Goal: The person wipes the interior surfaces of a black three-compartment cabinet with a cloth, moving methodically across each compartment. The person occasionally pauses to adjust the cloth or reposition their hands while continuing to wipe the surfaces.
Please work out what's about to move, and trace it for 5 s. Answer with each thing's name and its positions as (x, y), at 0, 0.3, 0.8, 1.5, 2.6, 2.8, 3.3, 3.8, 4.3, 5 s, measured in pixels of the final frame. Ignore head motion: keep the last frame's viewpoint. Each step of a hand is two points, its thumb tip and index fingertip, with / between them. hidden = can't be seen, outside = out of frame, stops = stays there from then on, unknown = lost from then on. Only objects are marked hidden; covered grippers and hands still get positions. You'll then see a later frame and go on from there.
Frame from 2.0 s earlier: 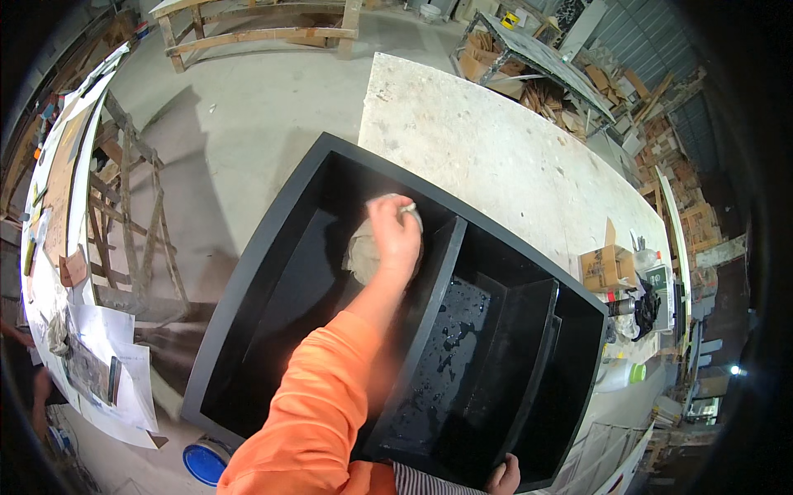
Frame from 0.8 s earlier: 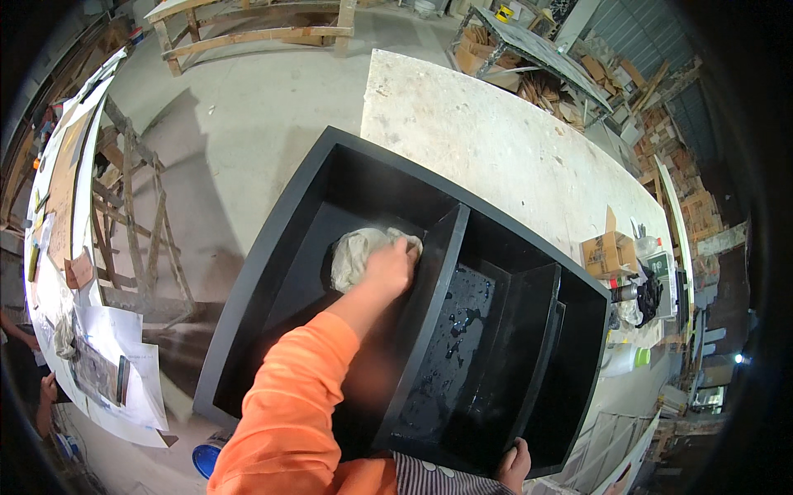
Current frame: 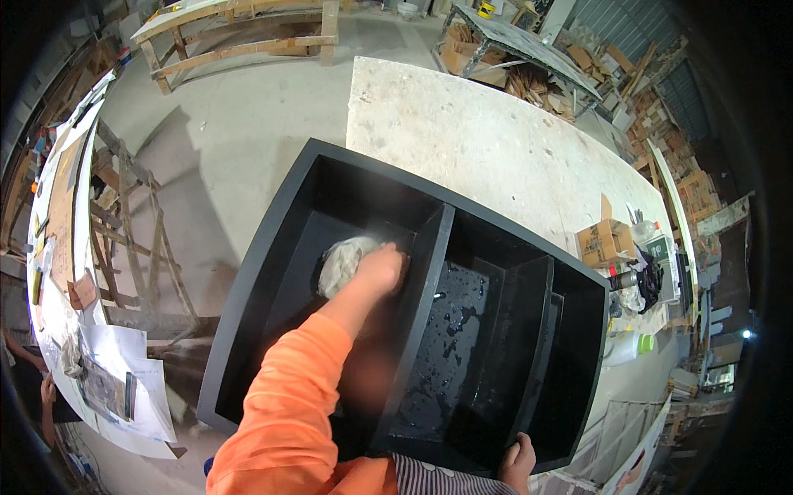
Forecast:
off-white wiping cloth: (351, 265) (361, 258) (347, 259) (346, 282) (278, 358) (250, 334) (287, 358) (264, 349) outside (417, 400)
left hand: (402, 262)/(400, 263) (394, 224)/(396, 226) (405, 234)/(400, 234) (393, 237)/(391, 240) (316, 396)/(316, 393) (258, 376)/(260, 371) (332, 400)/(331, 400) (281, 389)/(281, 380) unknown
right hand: (518, 444)/(518, 435) (518, 445)/(518, 436) (512, 446)/(512, 438) (509, 449)/(508, 440) (513, 436)/(514, 427) (514, 436)/(514, 426) (515, 437)/(515, 427) (514, 433)/(515, 423) outside/(569, 449) (403, 437)/(393, 417)

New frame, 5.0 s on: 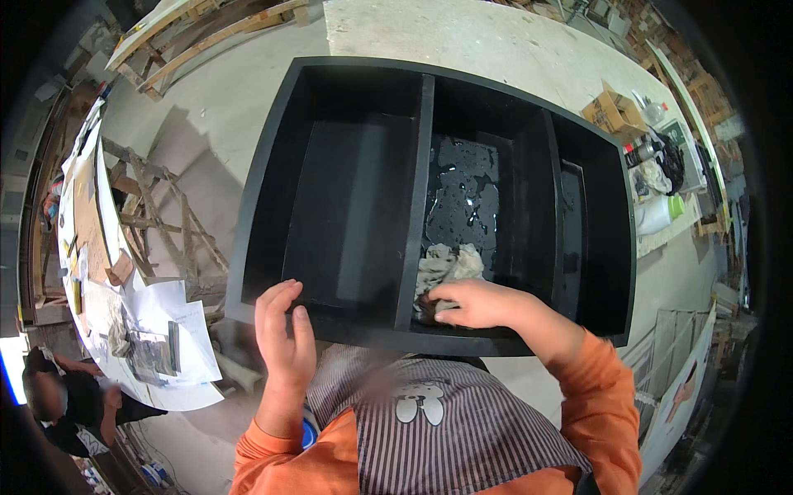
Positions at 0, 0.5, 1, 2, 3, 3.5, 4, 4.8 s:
off-white wiping cloth: (449, 275) (447, 269) (461, 256) (441, 186) (437, 224) (448, 271) (473, 295) (471, 269)
left hand: (298, 309)/(297, 287) (317, 298)/(314, 276) (310, 298)/(309, 275) (318, 315)/(316, 290) (318, 305)/(317, 284) (320, 291)/(321, 275) (322, 288)/(320, 272) (317, 284)/(312, 276)
right hand: (441, 318)/(429, 299) (428, 310)/(408, 307) (448, 243)/(436, 230) (448, 156)/(461, 143) (421, 206)/(415, 189) (405, 305)/(404, 300) (460, 284)/(444, 283) (413, 298)/(409, 293)

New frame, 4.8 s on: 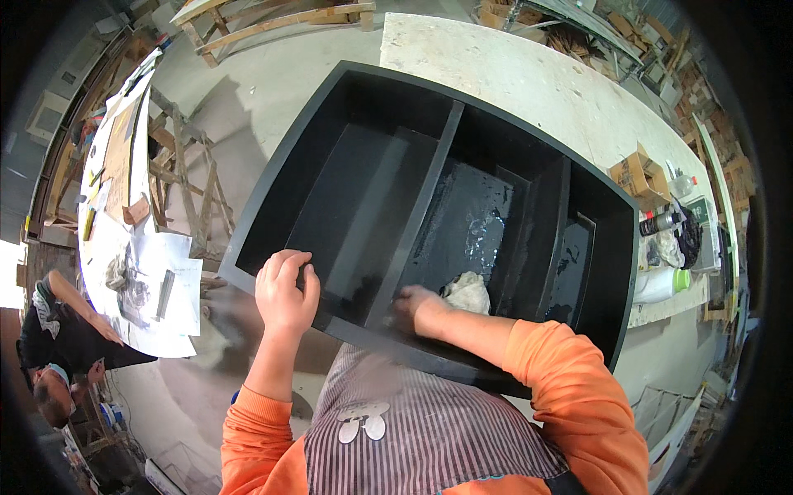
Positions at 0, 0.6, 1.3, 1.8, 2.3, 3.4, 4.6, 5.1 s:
off-white wiping cloth: (461, 297) (467, 312) (455, 311) (444, 283) (440, 230) (451, 208) (437, 297) (443, 247)
left hand: (308, 269)/(305, 260) (307, 270)/(306, 262) (304, 273)/(305, 266) (301, 281)/(304, 271) (298, 287)/(302, 278) (303, 285)/(305, 276) (303, 265)/(304, 263) (302, 265)/(304, 264)
right hand: (399, 310)/(397, 305) (425, 331)/(417, 328) (418, 283)/(417, 272) (432, 229)/(429, 219) (450, 176)/(446, 158) (467, 161)/(463, 159) (427, 265)/(426, 249) (437, 283)/(435, 269)

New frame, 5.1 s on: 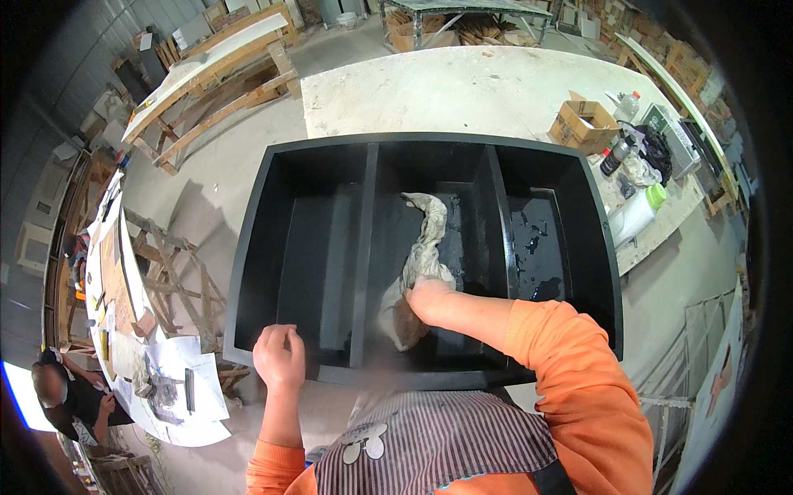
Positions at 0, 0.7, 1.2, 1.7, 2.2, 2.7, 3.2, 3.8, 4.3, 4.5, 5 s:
off-white wiping cloth: (415, 275) (393, 309) (390, 256) (409, 211) (419, 234) (420, 315) (434, 293) (438, 287) stops
left hand: (290, 332)/(291, 331) (290, 333)/(293, 332) (290, 339)/(292, 338) (295, 347)/(297, 346) (295, 338)/(296, 336) (293, 328)/(293, 327) (289, 324)/(288, 324) (285, 308)/(282, 309) (261, 288)/(263, 284) (247, 317)/(251, 308) (353, 384)/(352, 378)
right hand: (420, 309)/(415, 297) (372, 306)/(367, 312) (380, 207)/(375, 207) (387, 181)/(388, 177) (378, 217)/(373, 223) (385, 314)/(383, 312) (424, 283)/(414, 269) (503, 439)/(496, 419) (550, 448)/(550, 436) (592, 400)/(590, 389) (622, 255)/(623, 249)

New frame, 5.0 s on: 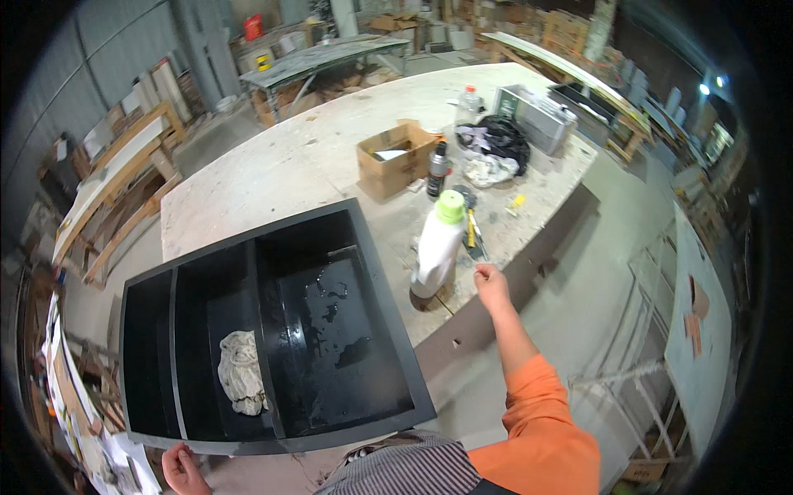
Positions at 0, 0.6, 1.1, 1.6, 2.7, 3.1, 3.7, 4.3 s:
off-white wiping cloth: (242, 371) (242, 371) (242, 371) (242, 371) (241, 372) (263, 367) (253, 334) (255, 333)
metal scissors: (475, 244) (488, 251) (550, 275) (566, 314) hidden hidden hidden hidden
left hand: (180, 449)/(182, 446) (197, 470)/(197, 466) (173, 430)/(172, 426) (160, 421)/(161, 418) (177, 420)/(177, 418) (177, 421)/(176, 419) stops
right hand: (476, 274)/(479, 266) (494, 248)/(500, 242) (555, 268)/(557, 275) (576, 312)/(573, 310) (261, 372)/(255, 358) (260, 364)/(254, 345) (240, 309)/(234, 295) (248, 297)/(248, 292)

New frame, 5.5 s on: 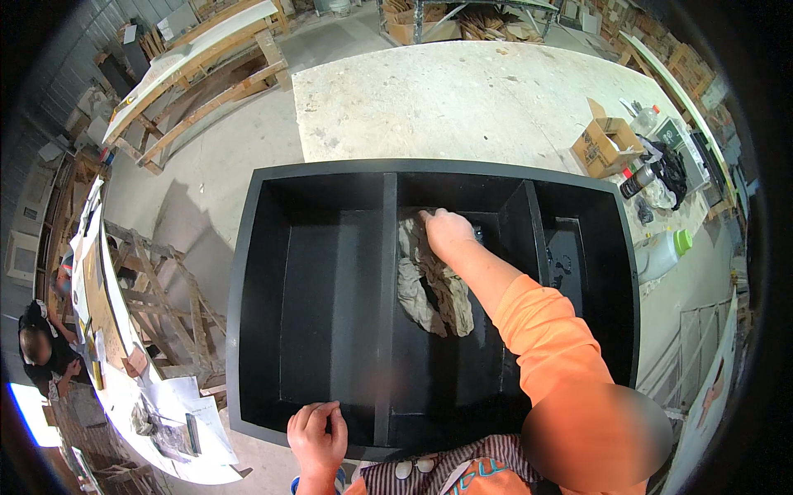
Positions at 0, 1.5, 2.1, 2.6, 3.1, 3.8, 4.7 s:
off-white wiping cloth: (431, 277) (431, 277) (427, 272) (429, 273) (429, 267) (429, 298) (434, 307)
right hand: (437, 230)/(423, 214) (432, 232)/(418, 220) (417, 241)/(412, 226) (414, 235)/(408, 230) (415, 273)/(408, 265) (453, 292)/(449, 273) (423, 316)/(420, 296)

